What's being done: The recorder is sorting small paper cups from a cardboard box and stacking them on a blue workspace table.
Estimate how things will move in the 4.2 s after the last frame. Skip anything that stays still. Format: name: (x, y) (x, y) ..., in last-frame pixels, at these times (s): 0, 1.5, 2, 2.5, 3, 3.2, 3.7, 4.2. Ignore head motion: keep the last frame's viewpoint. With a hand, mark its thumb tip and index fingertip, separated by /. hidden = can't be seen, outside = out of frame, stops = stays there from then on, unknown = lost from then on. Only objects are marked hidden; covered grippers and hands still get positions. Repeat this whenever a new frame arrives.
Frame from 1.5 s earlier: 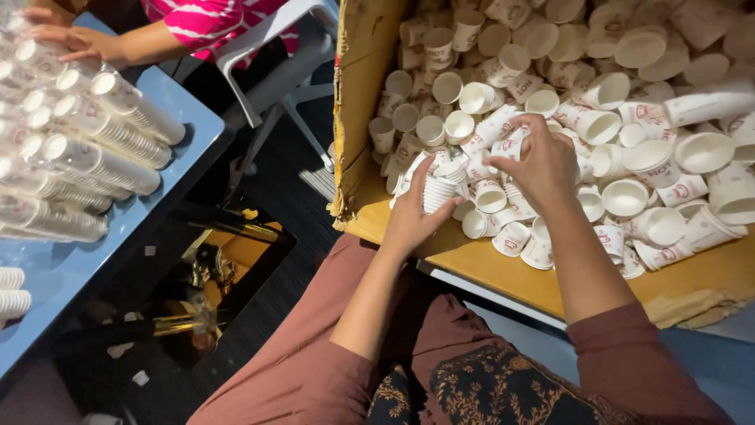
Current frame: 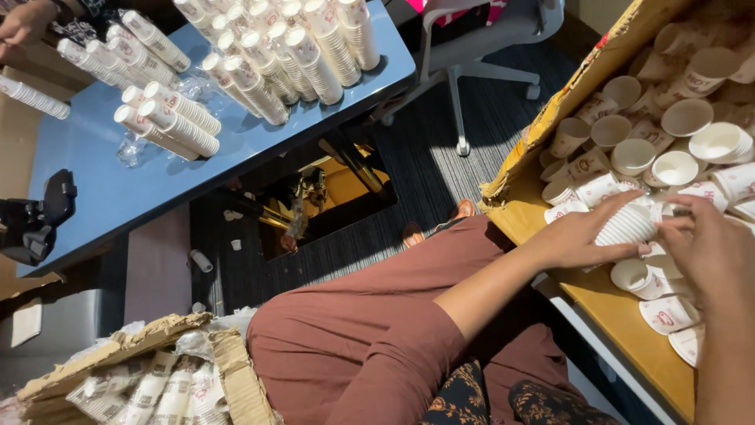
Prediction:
white paper cup with red print: hidden (698, 234) (676, 235) hidden hidden hidden hidden hidden
left hand: (639, 253)/(640, 190) (634, 253)/(637, 199) (635, 255)/(636, 200) (633, 266)/(653, 204) (631, 259)/(641, 202) (634, 260)/(640, 204) (631, 249)/(632, 188) (633, 267)/(653, 204)
right hand: (656, 230)/(679, 207) (687, 245)/(711, 212) (690, 242)/(723, 221) (668, 219)/(680, 197) (654, 260)/(654, 246) (652, 264)/(652, 254) (620, 273)/(633, 256) (724, 204)/(724, 195)

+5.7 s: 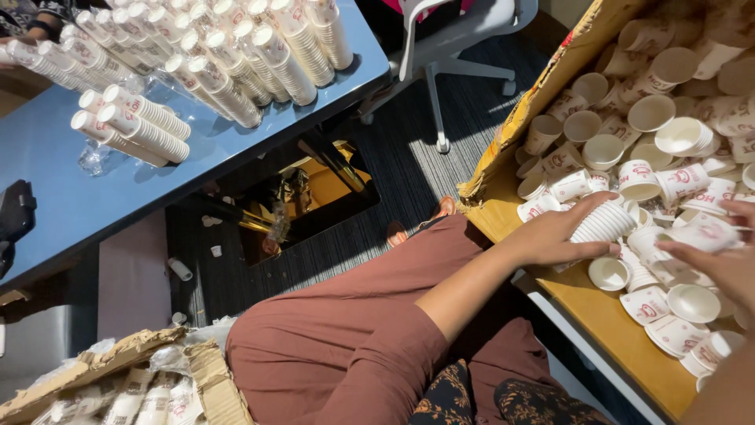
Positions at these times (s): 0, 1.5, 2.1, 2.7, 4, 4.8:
stack of nested white paper cups: (603, 224) (603, 240) (606, 231) (605, 228) (601, 228) (607, 241)
left hand: (613, 253)/(616, 195) (606, 271)/(633, 214) (611, 260)/(626, 204) (610, 260)/(626, 200) (612, 256)/(616, 194) (607, 275)/(634, 206)

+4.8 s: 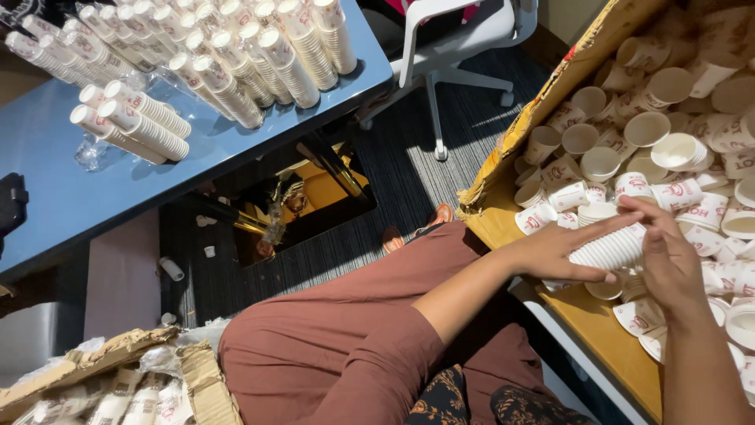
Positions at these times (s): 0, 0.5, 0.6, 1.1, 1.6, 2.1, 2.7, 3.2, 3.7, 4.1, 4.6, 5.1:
stack of nested white paper cups: (608, 249) (603, 236) (604, 236) (612, 248) (611, 245) (611, 245) (619, 254) (620, 264) (616, 255) (625, 248) (580, 246) (546, 226)
white paper cup with red print: hidden hidden hidden hidden (689, 241) (705, 243) (679, 248) (686, 257) hidden hidden hidden hidden
left hand: (607, 283)/(635, 215) (608, 266)/(617, 203) (609, 265)/(618, 203) (607, 280)/(625, 212) (610, 279)/(630, 210) (611, 279)/(631, 211) (607, 287)/(641, 226) (598, 291)/(648, 237) (607, 278)/(642, 214) (631, 229)/(634, 219) (593, 220)/(601, 191) (568, 207)/(572, 178)
right hand: (653, 230)/(626, 227) (652, 234)/(660, 221) (654, 230)/(662, 222) (663, 226)/(650, 221) (673, 235)/(695, 219) (711, 239)/(707, 227) (682, 247)/(681, 232) (678, 258)/(677, 245) (655, 236)/(637, 217) (657, 245)/(642, 192) (613, 238)/(635, 198) (629, 218)/(650, 200)

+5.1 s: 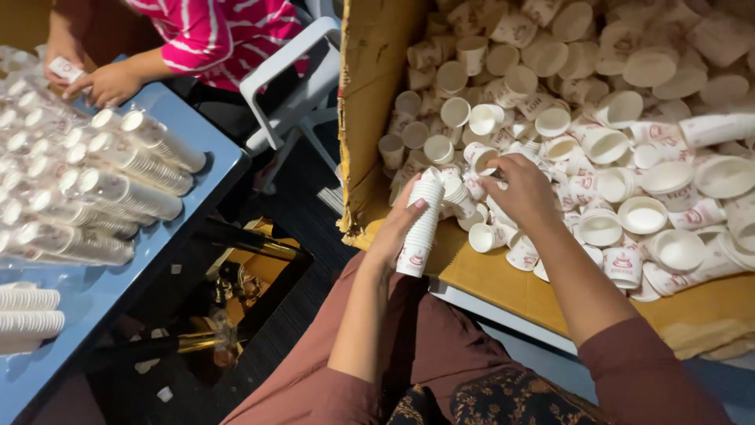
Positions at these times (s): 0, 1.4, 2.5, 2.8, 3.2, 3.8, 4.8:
stack of nested white paper cups: (420, 224) (424, 243) (412, 239) (423, 231) (427, 229) (425, 243) (424, 236)
white paper cup with red print: hidden hidden (469, 153) (454, 177) hidden hidden hidden
white paper cup with red print: hidden hidden hidden hidden hidden (511, 111) (488, 169)
left hand: (424, 202)/(422, 174) (442, 228)/(451, 193) (441, 227)/(442, 192) (441, 231)/(431, 176) (437, 227)/(434, 177) (436, 227)/(434, 186) (438, 229)/(441, 182)
right hand: (485, 184)/(492, 162) (468, 198)/(472, 186) (470, 178)/(466, 159) (474, 177)/(458, 162) (454, 189)/(441, 177) (502, 131)/(508, 118) (479, 182)/(487, 182)

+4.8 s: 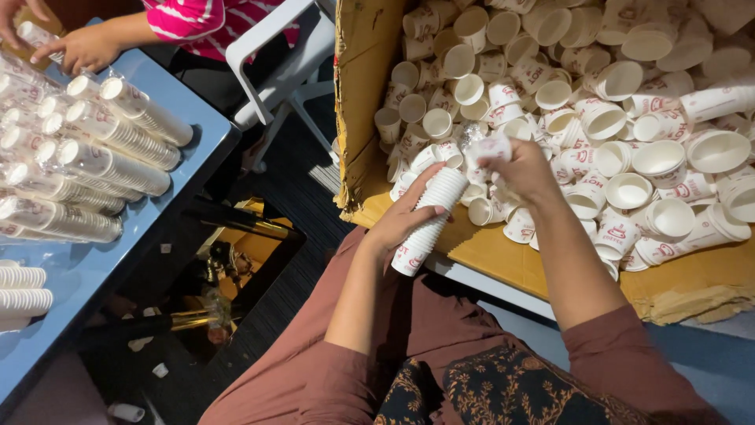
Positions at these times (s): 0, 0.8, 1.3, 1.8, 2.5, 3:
stack of nested white paper cups: (429, 221) (434, 211) (157, 342) outside outside outside
white paper cup with red print: hidden hidden (426, 203) (451, 178) (454, 183) (428, 187)
left hand: (440, 213)/(442, 164) (446, 223)/(401, 176) (253, 273)/(224, 264) (49, 301)/(14, 314) (60, 307)/(55, 323) (138, 263)/(124, 263)
right hand: (481, 164)/(488, 163) (447, 222)/(437, 168) (429, 210)/(431, 167) (448, 184)/(441, 169) (452, 188)/(442, 171) (423, 201)/(422, 171)

